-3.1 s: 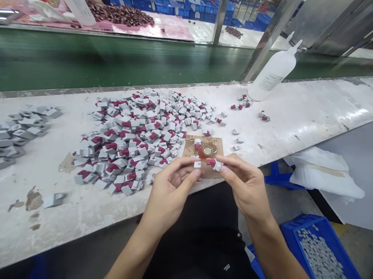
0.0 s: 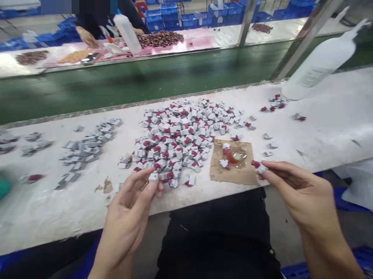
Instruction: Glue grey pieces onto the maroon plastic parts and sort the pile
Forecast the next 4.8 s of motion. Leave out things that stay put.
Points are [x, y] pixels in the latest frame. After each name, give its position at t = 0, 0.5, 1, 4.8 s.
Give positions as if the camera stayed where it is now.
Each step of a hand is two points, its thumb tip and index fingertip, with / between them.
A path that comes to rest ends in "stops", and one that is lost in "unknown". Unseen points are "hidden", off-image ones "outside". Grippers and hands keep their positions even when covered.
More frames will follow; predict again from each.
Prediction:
small grey plastic piece: [154, 177] [203, 185] [225, 173] hidden
maroon part with grey end: [259, 167] [244, 158] [247, 166] hidden
left hand: [156, 180]/[154, 171] [208, 188]/[203, 181] [229, 176]/[227, 170] [107, 188]/[105, 174]
right hand: [262, 169]/[264, 163] [247, 161]/[245, 156] [250, 168]/[247, 162] [277, 165]/[280, 157]

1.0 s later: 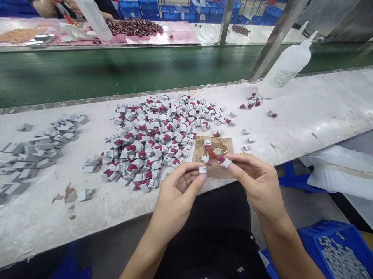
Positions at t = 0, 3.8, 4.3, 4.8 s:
left hand: [207, 173]/[205, 167] [64, 199]/[61, 183] [27, 167]/[18, 168] [58, 168]/[31, 175]
right hand: [226, 163]/[224, 157] [253, 159]/[255, 151] [253, 161]/[255, 151] [255, 158]/[257, 151]

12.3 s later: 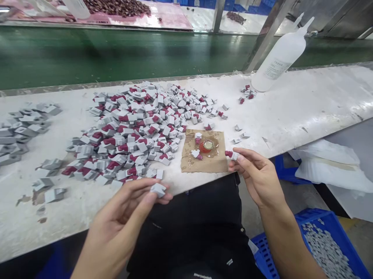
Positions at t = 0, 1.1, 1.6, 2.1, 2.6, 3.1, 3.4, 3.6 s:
small grey plastic piece: [159, 190] [191, 179] [193, 176] [196, 169] [200, 162] [199, 171] [160, 149] hidden
maroon part with grey end: [232, 155] [215, 146] [215, 146] [215, 147] [210, 162] [205, 171] [168, 146] [135, 126]
left hand: [162, 192]/[160, 184] [195, 179]/[193, 172] [197, 180]/[195, 172] [202, 171]/[199, 166] [208, 166]/[204, 159] [204, 174]/[206, 167] [165, 153]/[165, 144] [133, 131]/[132, 122]
right hand: [235, 155]/[233, 150] [217, 147]/[218, 142] [217, 147]/[217, 142] [219, 147]/[219, 143] [215, 164]/[211, 156] [210, 172]/[203, 167] [221, 144]/[219, 125] [246, 104]/[245, 92]

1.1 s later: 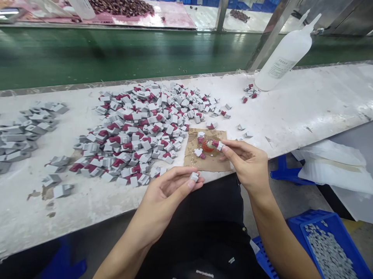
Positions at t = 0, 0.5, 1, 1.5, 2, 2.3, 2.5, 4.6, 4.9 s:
small grey plastic piece: [194, 177] [196, 174] [199, 168] [203, 161] [202, 170] [164, 147] hidden hidden hidden
maroon part with grey end: [218, 145] [218, 145] [219, 145] [213, 161] [208, 169] [172, 145] [140, 124] hidden hidden
small grey plastic piece: hidden hidden hidden hidden hidden hidden hidden [158, 182] [178, 181]
maroon part with grey end: hidden hidden hidden hidden hidden hidden hidden [231, 151] [216, 146]
left hand: [198, 177]/[196, 171] [200, 178]/[198, 170] [205, 170]/[202, 164] [211, 164]/[207, 157] [207, 172]/[209, 165] [169, 150]/[169, 142] [138, 129]/[137, 121] [157, 188]/[154, 177] [185, 185]/[176, 177]
right hand: [220, 146]/[221, 141] [220, 145]/[220, 141] [222, 146]/[222, 142] [218, 163]/[214, 155] [213, 170]/[206, 165] [224, 143]/[222, 124] [250, 103]/[249, 91] [233, 154]/[232, 148] [221, 147]/[217, 143]

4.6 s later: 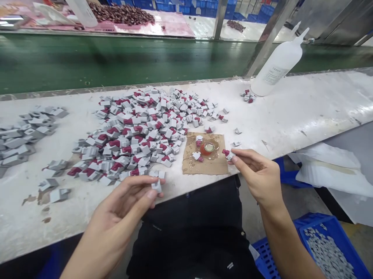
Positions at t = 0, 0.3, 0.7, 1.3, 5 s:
small grey plastic piece: [157, 186] [176, 185] [189, 168] [202, 168] hidden
maroon part with grey end: [228, 154] [214, 149] [218, 154] [210, 169] hidden
left hand: [156, 191]/[152, 180] [183, 188]/[175, 181] [194, 173]/[189, 164] [209, 171]/[207, 166] [114, 194]/[110, 183]
right hand: [230, 157]/[230, 151] [219, 151]/[214, 147] [221, 155]/[218, 149] [215, 170]/[208, 164] [260, 154]/[259, 151]

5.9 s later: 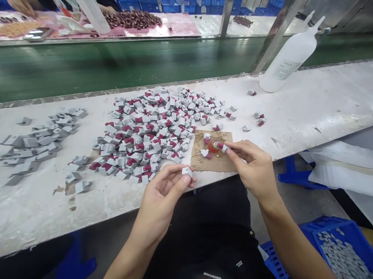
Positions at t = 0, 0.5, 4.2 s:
small grey plastic piece: [187, 172] [196, 167] hidden
left hand: [192, 174]/[187, 168] [200, 168]/[198, 162] unknown

